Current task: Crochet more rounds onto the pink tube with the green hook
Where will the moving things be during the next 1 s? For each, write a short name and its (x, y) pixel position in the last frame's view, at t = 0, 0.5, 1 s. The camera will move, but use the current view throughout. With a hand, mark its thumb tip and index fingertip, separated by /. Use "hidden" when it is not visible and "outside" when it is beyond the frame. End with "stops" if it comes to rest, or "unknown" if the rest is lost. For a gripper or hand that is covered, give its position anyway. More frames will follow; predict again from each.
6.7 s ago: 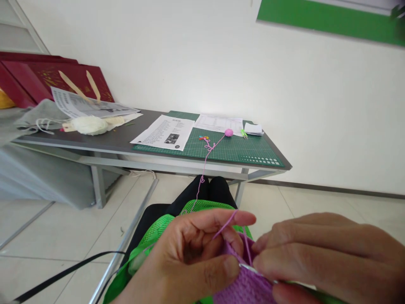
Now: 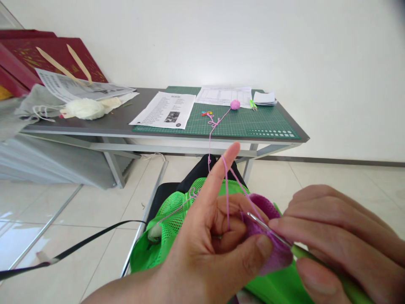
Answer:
pink crocheted tube: (269, 236) (277, 257) (280, 278)
left hand: (275, 238)/(237, 144) (273, 236)/(250, 153) (276, 247)/(262, 167)

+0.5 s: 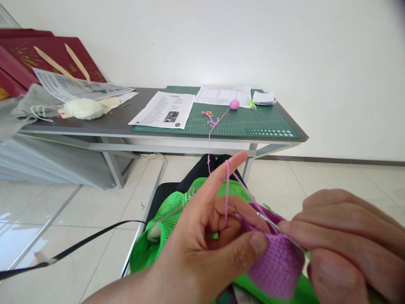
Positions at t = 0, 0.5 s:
pink crocheted tube: (275, 256) (279, 277)
left hand: (272, 235)/(248, 153) (274, 246)/(260, 166)

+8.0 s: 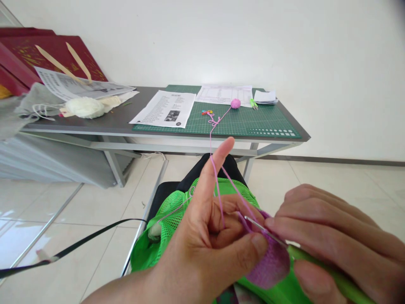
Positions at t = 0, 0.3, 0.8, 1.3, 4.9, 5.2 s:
pink crocheted tube: (267, 253) (270, 257) (262, 237) (273, 221) (249, 235) (255, 237)
green-handled crochet hook: (304, 256) (305, 257) (306, 243) (327, 235) (283, 216) (284, 209)
left hand: (277, 234)/(229, 140) (274, 233)/(228, 144) (235, 179)/(237, 156) (242, 202)/(256, 175) (209, 213)/(229, 227) (216, 204)/(219, 232)
right hand: (293, 271)/(269, 238) (303, 267)/(275, 236) (303, 240)/(281, 232) (301, 224)/(290, 212) unknown

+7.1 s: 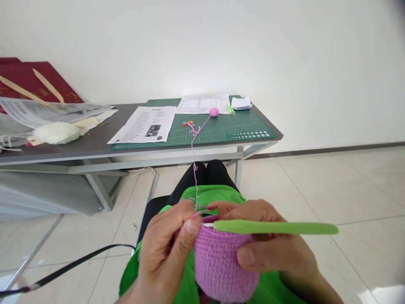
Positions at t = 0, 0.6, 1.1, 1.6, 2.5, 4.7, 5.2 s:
pink crocheted tube: (225, 260) (217, 257) (217, 259) (226, 259) (221, 252) (227, 254) (214, 222)
green-handled crochet hook: (266, 227) (259, 228) (264, 234) (271, 241) (276, 257) hidden (247, 255)
left hand: (198, 221)/(192, 250) (198, 226)/(201, 252) (200, 229)/(206, 252) (210, 227)/(204, 257) (219, 242)/(170, 166) (235, 248)/(199, 175) (219, 217)/(178, 169)
right hand: (235, 277)/(247, 263) (219, 273)/(241, 256) (219, 283)/(255, 262) (217, 235)/(232, 248) (221, 235)/(223, 242) unknown

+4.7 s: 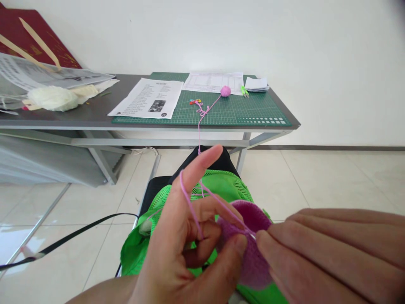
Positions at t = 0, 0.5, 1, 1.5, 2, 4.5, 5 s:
pink crocheted tube: (248, 245) (227, 205) (241, 244) (250, 248) (259, 258) (259, 267) hidden
green-handled crochet hook: hidden (266, 245) (281, 254) (296, 264) (306, 260) (300, 249) hidden
left hand: (250, 236)/(218, 148) (233, 201)/(186, 144) (235, 217)/(209, 154) (243, 216)/(220, 154) (252, 229)/(236, 162) (266, 250)/(254, 178) (224, 189)/(224, 153)

